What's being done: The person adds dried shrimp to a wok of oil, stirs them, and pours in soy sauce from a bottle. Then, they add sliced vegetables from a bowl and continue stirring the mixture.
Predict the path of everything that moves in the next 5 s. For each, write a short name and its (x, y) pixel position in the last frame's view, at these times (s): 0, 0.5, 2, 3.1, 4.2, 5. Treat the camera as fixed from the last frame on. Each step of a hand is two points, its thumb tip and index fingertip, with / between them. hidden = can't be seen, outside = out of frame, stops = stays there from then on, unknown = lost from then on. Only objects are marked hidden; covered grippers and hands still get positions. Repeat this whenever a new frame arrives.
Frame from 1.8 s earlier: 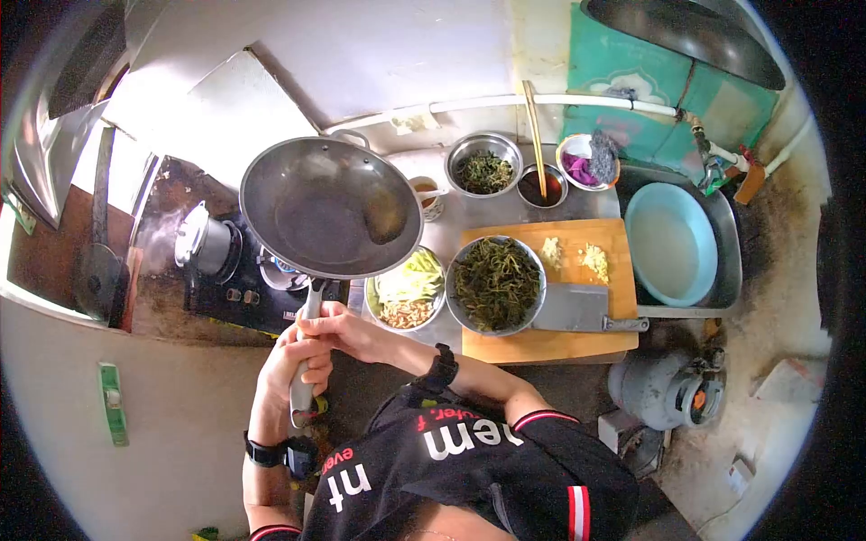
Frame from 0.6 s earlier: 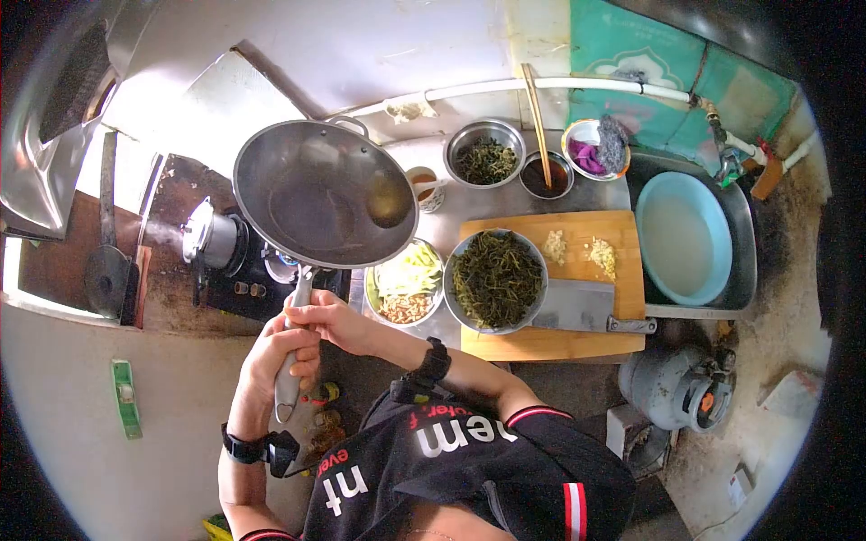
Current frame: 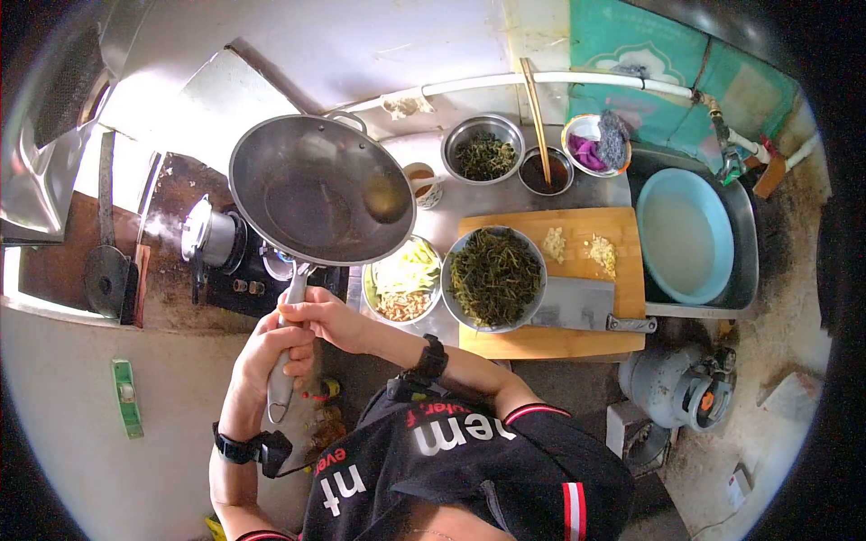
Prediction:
steel wok with long handle: (322, 189) (322, 186) (330, 180) (337, 176) (344, 170) (349, 166)
left hand: (305, 328)/(302, 324) (305, 331)/(300, 324) (315, 317)/(309, 320) (332, 304)/(324, 304) (349, 291)/(340, 291) (358, 291)/(346, 288)
right hand: (286, 307)/(284, 313) (284, 303)/(280, 309) (295, 284)/(287, 295) (308, 264)/(299, 283) (319, 245)/(309, 272) (329, 236)/(317, 268)

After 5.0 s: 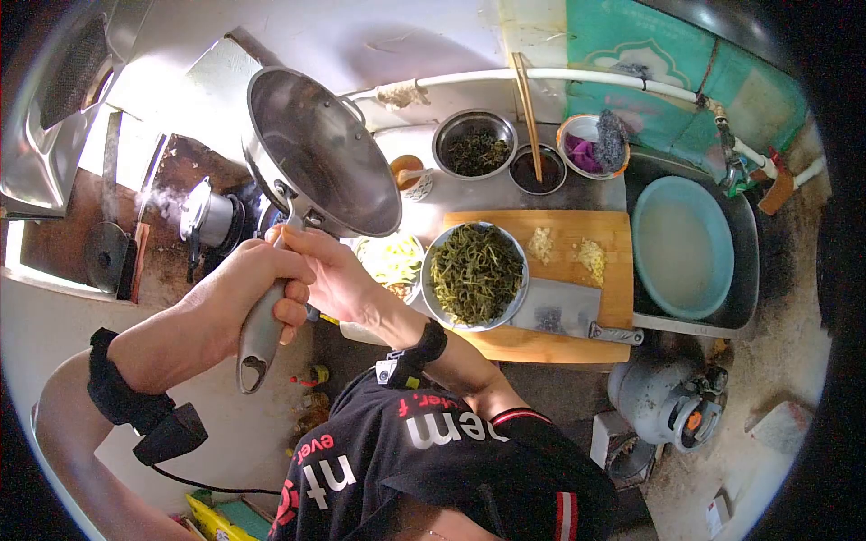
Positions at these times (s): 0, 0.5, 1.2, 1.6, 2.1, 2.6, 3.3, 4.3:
steel wok with long handle: (322, 156) (315, 164) (301, 176) (283, 202) (253, 236) (257, 223) (253, 209) (253, 209)
steel bowl of sliced pale green vegetables: (390, 269) (390, 269) (390, 269) (390, 269) (390, 269) (390, 269) (388, 270) (234, 255)
handful of dried shrimp: (396, 288) (396, 288) (396, 288) (396, 288) (396, 288) (396, 288) (390, 293) (250, 253)
left hand: (310, 276)/(299, 273) (290, 282)/(276, 288) (275, 280)/(262, 284) (285, 301)/(278, 307) (253, 331)/(251, 334) (248, 319)/(248, 318) (245, 311)/(255, 309) (195, 265)/(217, 254)
right hand: (290, 222)/(277, 252) (274, 240)/(260, 261) (267, 240)/(259, 261) (268, 284)/(275, 298) (246, 319)/(256, 325) (242, 307)/(248, 308) (412, 292)/(427, 289) (213, 235)/(216, 226)

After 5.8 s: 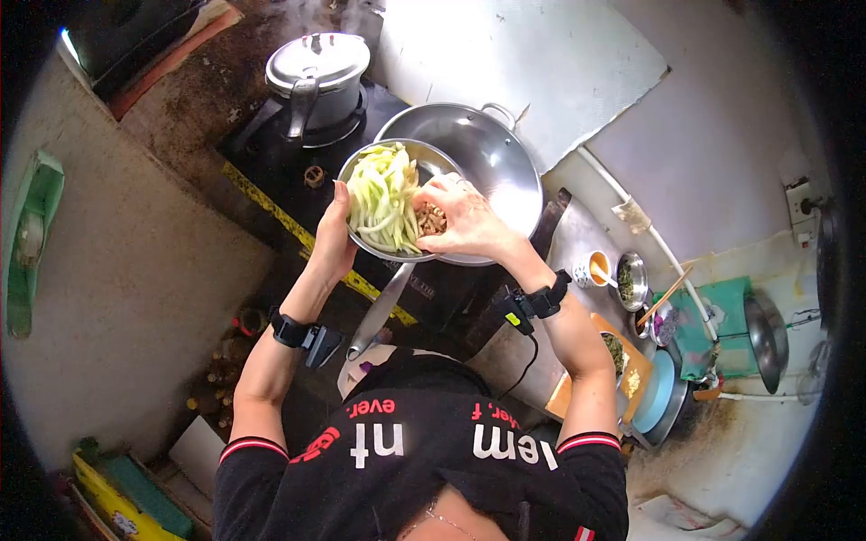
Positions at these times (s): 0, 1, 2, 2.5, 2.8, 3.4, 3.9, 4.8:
steel bowl of sliced pale green vegetables: (402, 200) (391, 188) (382, 190) (381, 193) (385, 195) (383, 197) (390, 200) (409, 224)
handful of dried shrimp: (430, 219) (429, 205) (432, 192) (487, 195) stops
left hand: (338, 181)/(372, 183) (329, 176)/(361, 175) (318, 177)/(353, 175) (319, 184)/(350, 179) (318, 182)/(354, 180) (318, 184)/(353, 182) (323, 185)/(358, 183) (339, 186)/(376, 192)
right hand: (425, 239)/(422, 206) (423, 215)/(420, 206) (423, 201)/(416, 180) (462, 179)/(458, 175) (421, 212)/(418, 211) (439, 205)/(440, 201) (432, 182)/(434, 177) (494, 224)/(492, 219)

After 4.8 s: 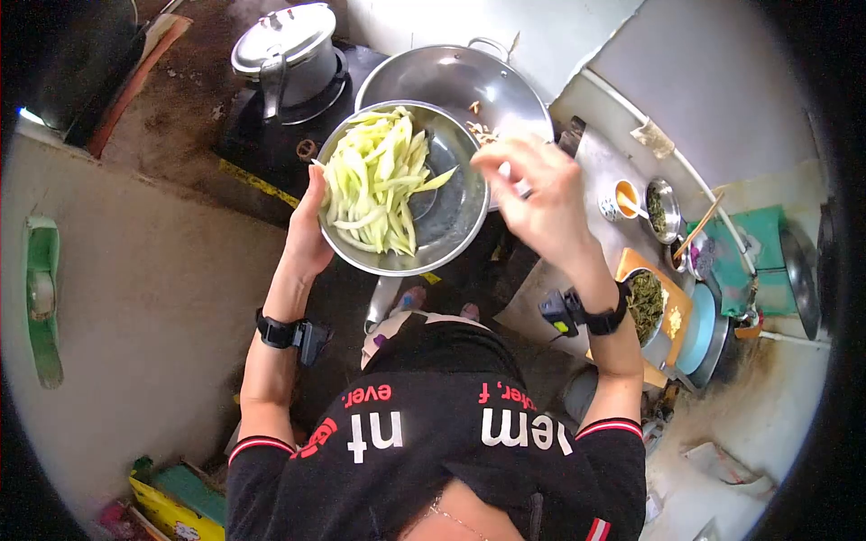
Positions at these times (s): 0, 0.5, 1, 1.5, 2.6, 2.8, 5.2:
steel bowl of sliced pale green vegetables: (402, 188) (454, 201) (432, 195) (406, 186) (458, 214) (520, 253) (582, 271)
left hand: (313, 167)/(360, 161) (372, 173)/(411, 171) (352, 173)/(394, 169) (326, 175)/(367, 165) (376, 195)/(407, 191) (464, 229)/(472, 224) (505, 426)/(509, 426)
right hand: (492, 175)/(488, 169) (478, 244)/(471, 239) (469, 226)/(470, 220) (443, 200)/(443, 192) (561, 144)/(561, 135) (610, 224)/(611, 217) unknown

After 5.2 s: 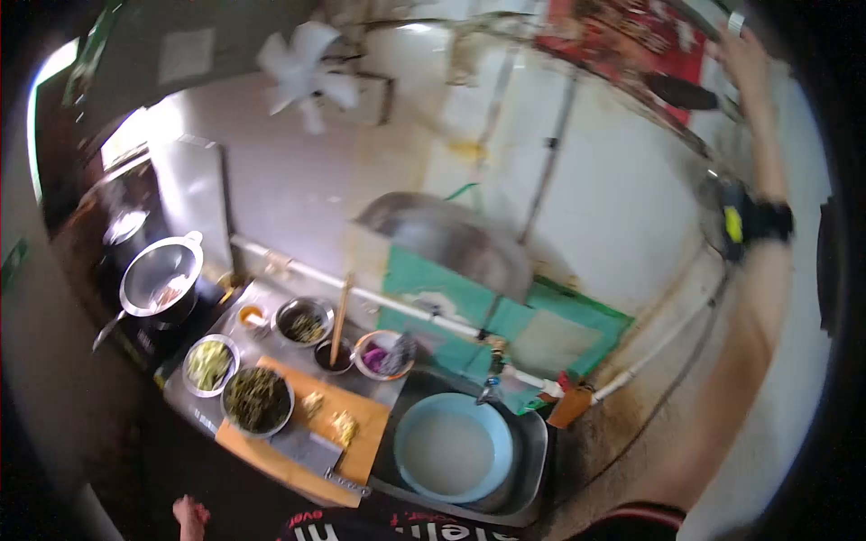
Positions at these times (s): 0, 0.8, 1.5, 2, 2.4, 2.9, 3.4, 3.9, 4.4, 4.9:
handful of dried shrimp: (169, 292) (169, 292) (169, 292) (166, 297) (166, 290) (148, 293) (163, 290) (162, 285) (153, 283) (167, 285)
metal spatula: (687, 89) (131, 290) (140, 262) (153, 258) (146, 254) (115, 282) (140, 267) (122, 284) (116, 284) (144, 265)
left hand: (182, 494)/(188, 499) (134, 477)/(139, 481) (92, 335)/(98, 341) (112, 329)/(114, 337) (107, 322)/(109, 330) stops
right hand: (669, 22)/(671, 26) (132, 303)/(141, 311) (131, 233)/(144, 245) (150, 236)/(156, 243) (143, 251)/(149, 250) (110, 298)/(109, 295) (136, 284)/(137, 280) (116, 303)/(116, 301) (109, 304)/(109, 302) (141, 285)/(139, 282)

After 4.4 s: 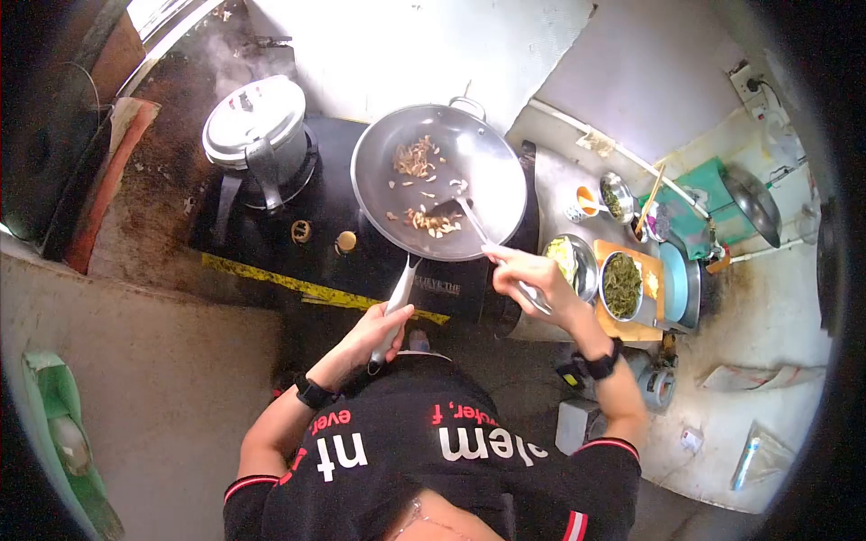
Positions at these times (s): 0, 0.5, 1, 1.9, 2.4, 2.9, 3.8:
handful of dried shrimp: (421, 187) (418, 178) (426, 190) (421, 207) (422, 197) (429, 177) (427, 164)
metal spatula: (482, 235) (452, 165) (473, 246) (490, 221) (440, 217) (425, 201) (454, 172)
right hand: (504, 284)/(507, 282) (461, 204)/(457, 201) (496, 291)/(497, 289) (501, 263)/(503, 258) (464, 252)/(458, 248) (435, 230)/(435, 229) (456, 205)/(451, 195)

